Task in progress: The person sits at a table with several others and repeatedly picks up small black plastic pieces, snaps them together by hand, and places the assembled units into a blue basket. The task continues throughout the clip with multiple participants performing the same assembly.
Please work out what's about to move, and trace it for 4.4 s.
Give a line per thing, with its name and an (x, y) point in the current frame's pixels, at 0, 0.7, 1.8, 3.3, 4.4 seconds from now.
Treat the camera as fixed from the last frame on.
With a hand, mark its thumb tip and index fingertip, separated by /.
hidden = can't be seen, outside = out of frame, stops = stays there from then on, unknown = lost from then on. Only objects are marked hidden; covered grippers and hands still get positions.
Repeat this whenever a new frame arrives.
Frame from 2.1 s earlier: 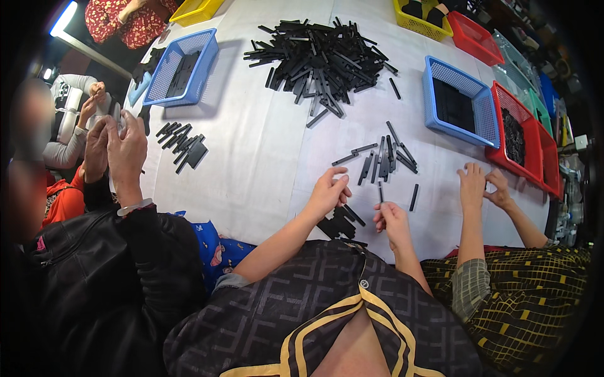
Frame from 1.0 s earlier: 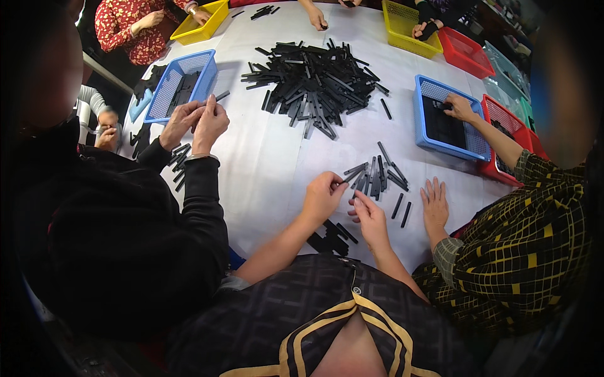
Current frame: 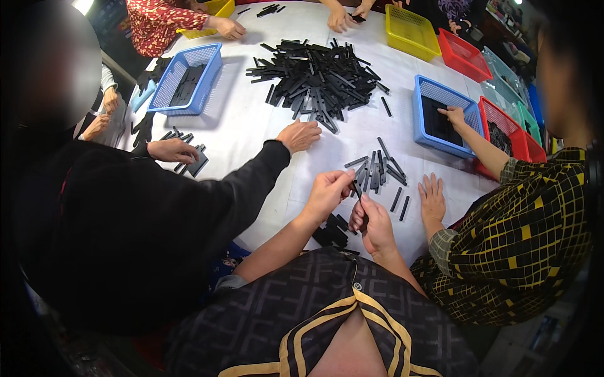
black plastic stick: (358, 190) (337, 180) (358, 199) (346, 202) (421, 202)
left hand: (351, 172)/(351, 186) (333, 164)/(330, 174) (352, 180)/(356, 189) (349, 183)/(350, 204) (324, 121)/(312, 122)
right hand: (366, 195)/(363, 215) (369, 204)/(367, 224) (363, 208)/(357, 215) (353, 216)/(351, 217) (418, 204)/(416, 205)

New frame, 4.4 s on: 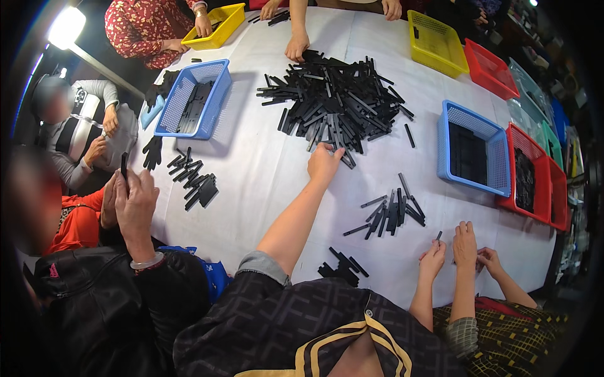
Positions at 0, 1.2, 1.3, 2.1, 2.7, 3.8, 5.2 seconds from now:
black plastic stick: (332, 151) (320, 170) (319, 172) (319, 172) hidden hidden hidden
bunch of black plastic sticks: (390, 214) (392, 216) (392, 217) (433, 226) (435, 232) stops
black plastic stick: hidden hidden hidden (380, 198) (371, 203) (339, 191) (369, 236)
black plastic stick: (404, 185) (404, 185) (404, 185) (404, 185) (404, 185) (421, 176) hidden
left hand: (341, 151)/(328, 150) (327, 181)/(317, 180) (326, 182)/(316, 179) (374, 244)/(373, 234) (328, 211)/(324, 205) (337, 203)/(331, 203) (365, 206)/(364, 214)
right hand: (436, 242)/(434, 242) (339, 241)/(341, 216) (340, 240)/(343, 214) (430, 212)/(440, 204) (375, 209)/(376, 197) (408, 189)/(422, 175) (379, 230)/(370, 250)

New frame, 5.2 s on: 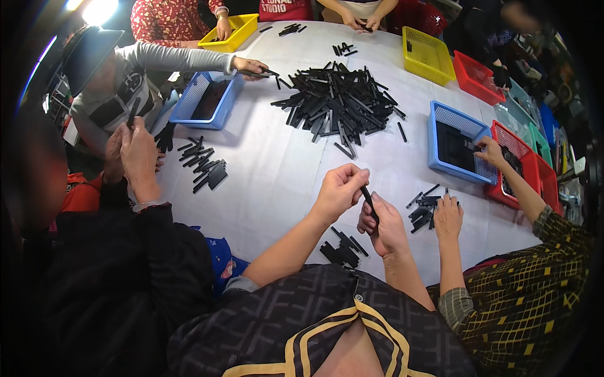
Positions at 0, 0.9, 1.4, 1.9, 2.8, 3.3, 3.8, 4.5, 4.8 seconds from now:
black plastic stick: (369, 202) (369, 210) (369, 215) (366, 212) (390, 216) (394, 221) (399, 223) (389, 217) (394, 207)
left hand: (365, 171)/(364, 180) (362, 178)/(363, 192) (368, 183)/(362, 196) (366, 181)/(358, 194) (378, 215)/(369, 228) (382, 229)/(375, 241) (377, 220)/(373, 233) (368, 201)/(361, 209) (356, 162)/(344, 163)
right hand: (377, 194)/(370, 212) (386, 216)/(378, 238) (380, 212)/(366, 232) (370, 226)/(357, 230) (405, 206)/(393, 222) (402, 208)/(395, 225) (411, 205)/(410, 221) (400, 215)/(397, 230) (413, 234)/(410, 240)

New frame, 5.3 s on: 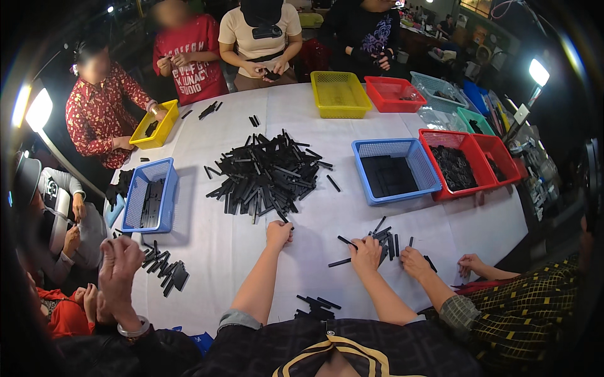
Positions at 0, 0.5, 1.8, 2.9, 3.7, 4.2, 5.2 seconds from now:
black plastic stick: (283, 219) (326, 246) (319, 277) (322, 290) (313, 289) (325, 290) (354, 233)
left hand: (292, 224)/(288, 229) (325, 258)/(327, 258) (306, 254)/(314, 261) (301, 261)/(308, 271) (293, 262)/(315, 269) (301, 261)/(313, 272) (253, 222)/(249, 221)
right hand: (350, 246)/(355, 242) (333, 257)/(323, 268) (333, 279)/(336, 292) (324, 278)/(326, 296) (320, 281)/(318, 298) (327, 281)/(326, 294) (356, 237)/(360, 236)

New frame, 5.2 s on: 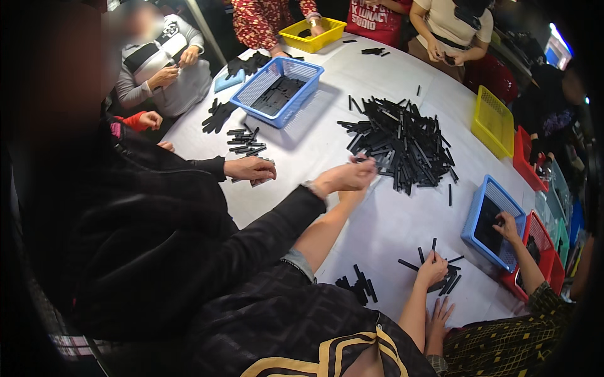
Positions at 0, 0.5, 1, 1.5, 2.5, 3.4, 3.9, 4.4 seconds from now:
black plastic stick: hidden (404, 259) (395, 270) (390, 284) (394, 287) (391, 279) (394, 284) (390, 287)
left hand: (369, 174)/(366, 170) (395, 264)/(391, 261) (381, 286)/(374, 282) (395, 260)/(391, 271) (402, 267)/(392, 275) (394, 250)/(384, 265) (396, 254)/(389, 269) (396, 259)/(385, 271)
right hand: (432, 253)/(435, 254) (402, 263)/(408, 259) (387, 274)/(380, 275) (393, 275)/(383, 286) (401, 275)/(395, 290) (396, 277)/(384, 293) (399, 268)/(392, 284) (396, 270)/(388, 289)

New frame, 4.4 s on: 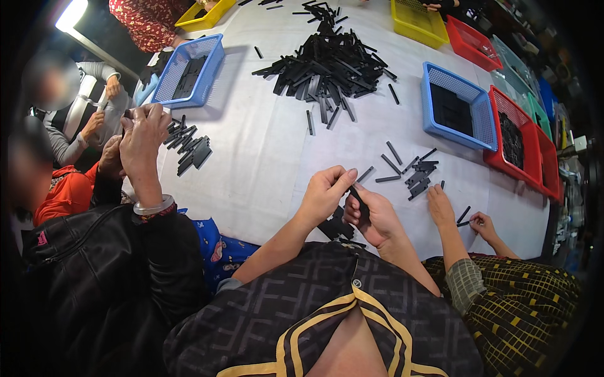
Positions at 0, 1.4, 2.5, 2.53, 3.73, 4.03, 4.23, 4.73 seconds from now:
black plastic stick: (360, 202) (359, 192) (427, 196) (429, 192) (432, 186) stops
black plastic stick: hidden hidden hidden hidden (392, 192) (381, 195) (380, 195) (376, 192)
left hand: (353, 170)/(348, 188) (347, 163)/(346, 184) (324, 155)/(316, 162) (320, 151)/(312, 157) (380, 183)/(374, 178) (378, 162)/(373, 176) (375, 160)/(370, 173) (369, 161)/(367, 171)
right hand: (359, 182)/(360, 205) (368, 190)/(368, 212) (421, 197)/(414, 205) (428, 198)/(421, 205) (398, 178)/(386, 188) (389, 182)/(376, 197) (385, 181)/(374, 197) (380, 180)/(373, 197)

